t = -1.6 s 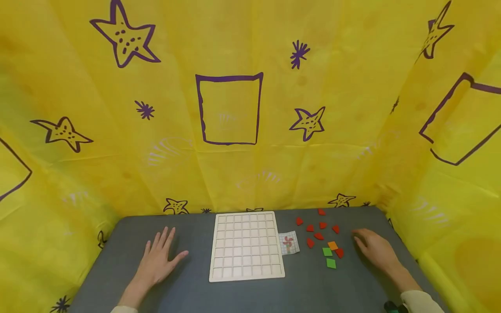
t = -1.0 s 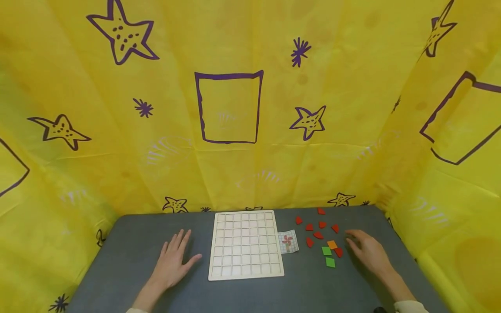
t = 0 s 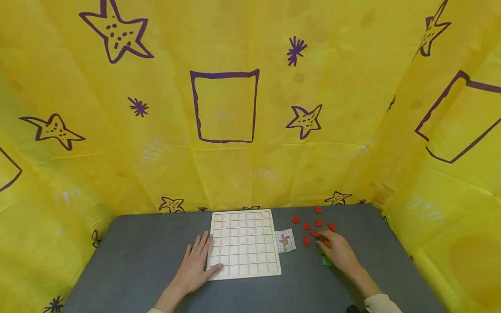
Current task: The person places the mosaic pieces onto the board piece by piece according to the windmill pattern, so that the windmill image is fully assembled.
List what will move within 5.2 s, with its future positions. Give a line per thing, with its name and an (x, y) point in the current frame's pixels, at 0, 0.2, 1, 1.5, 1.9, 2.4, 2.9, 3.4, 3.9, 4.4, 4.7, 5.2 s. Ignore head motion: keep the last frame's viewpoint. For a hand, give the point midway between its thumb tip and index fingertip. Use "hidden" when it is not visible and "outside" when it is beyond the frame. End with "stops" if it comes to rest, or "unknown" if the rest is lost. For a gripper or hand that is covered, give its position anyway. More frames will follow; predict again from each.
red quarter-circle mosaic piece: (307, 241) (307, 241) (307, 241) (303, 238) (304, 236) (305, 240) (306, 241) (300, 230) (289, 221) (269, 220) (258, 221) (245, 223)
right hand: (315, 242) (310, 243) (302, 242) (302, 241) (300, 243) (302, 245) (303, 243) (296, 228) (286, 221) (267, 219) (256, 219) (243, 221)

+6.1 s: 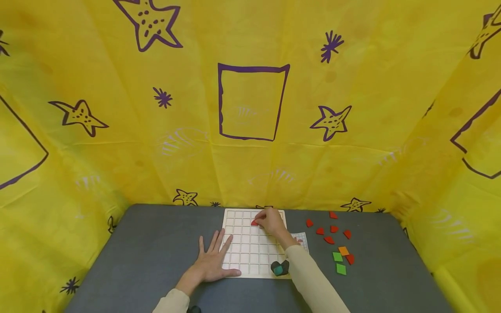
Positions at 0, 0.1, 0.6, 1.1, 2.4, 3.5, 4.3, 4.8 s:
red quarter-circle mosaic piece: (309, 223) (309, 223) (309, 223) hidden (313, 223) (309, 218) (294, 220) (282, 222)
right hand: (252, 222) (252, 222) (261, 215) (288, 213) (311, 223) (306, 218) (289, 219) (280, 221)

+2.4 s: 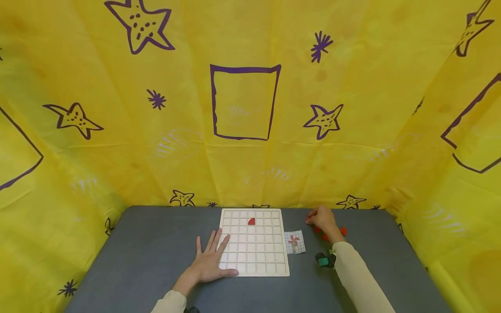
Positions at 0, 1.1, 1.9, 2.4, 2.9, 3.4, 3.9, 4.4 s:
red quarter-circle mosaic piece: (308, 221) (304, 217) (289, 218) (278, 221) (265, 223) (258, 226) (252, 227) (252, 228)
right hand: (306, 221) (301, 216) (285, 217) (276, 220) (263, 221) (255, 223) (250, 226) (250, 227)

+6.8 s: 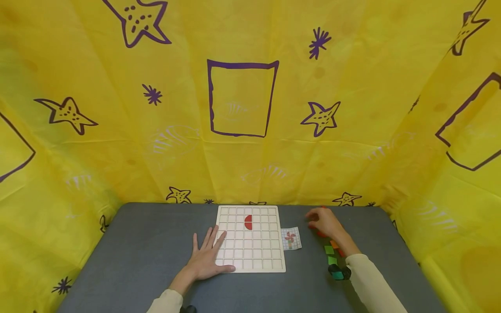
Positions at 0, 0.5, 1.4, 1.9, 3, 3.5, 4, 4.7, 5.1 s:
red quarter-circle mosaic piece: (313, 225) (313, 225) (312, 226) (309, 223) (287, 217) (275, 222) (261, 224) (257, 226) (257, 227)
right hand: (306, 223) (311, 227) (310, 229) (308, 224) (284, 216) (273, 221) (259, 223) (254, 225) (255, 225)

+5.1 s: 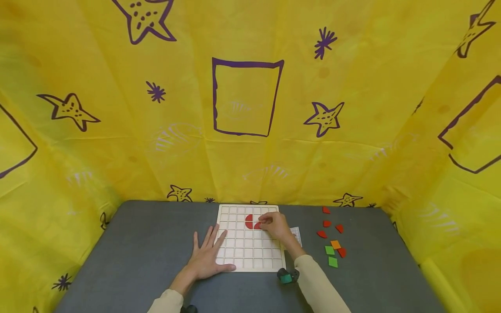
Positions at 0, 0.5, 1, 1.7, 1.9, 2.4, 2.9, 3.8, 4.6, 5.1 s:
red quarter-circle mosaic piece: (322, 234) (322, 234) (322, 234) (322, 234) (322, 234) (321, 234) (321, 233) (318, 229) (310, 224) (303, 219)
right hand: (256, 224) (269, 219) (285, 221) (311, 224) (316, 229) (319, 235) (319, 236) (315, 230) (306, 226) (300, 221)

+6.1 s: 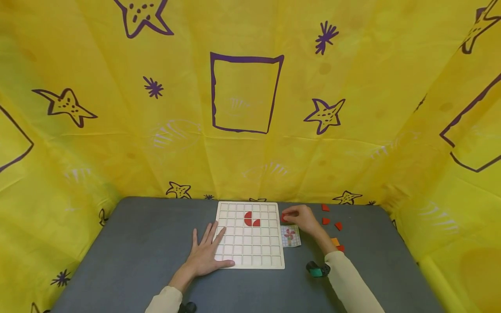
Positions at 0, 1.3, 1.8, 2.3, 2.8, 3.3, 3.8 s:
red quarter-circle mosaic piece: (284, 217) (265, 223) stops
right hand: (281, 218) (261, 223) (262, 223) (274, 220) (294, 218) (314, 218) (325, 223)

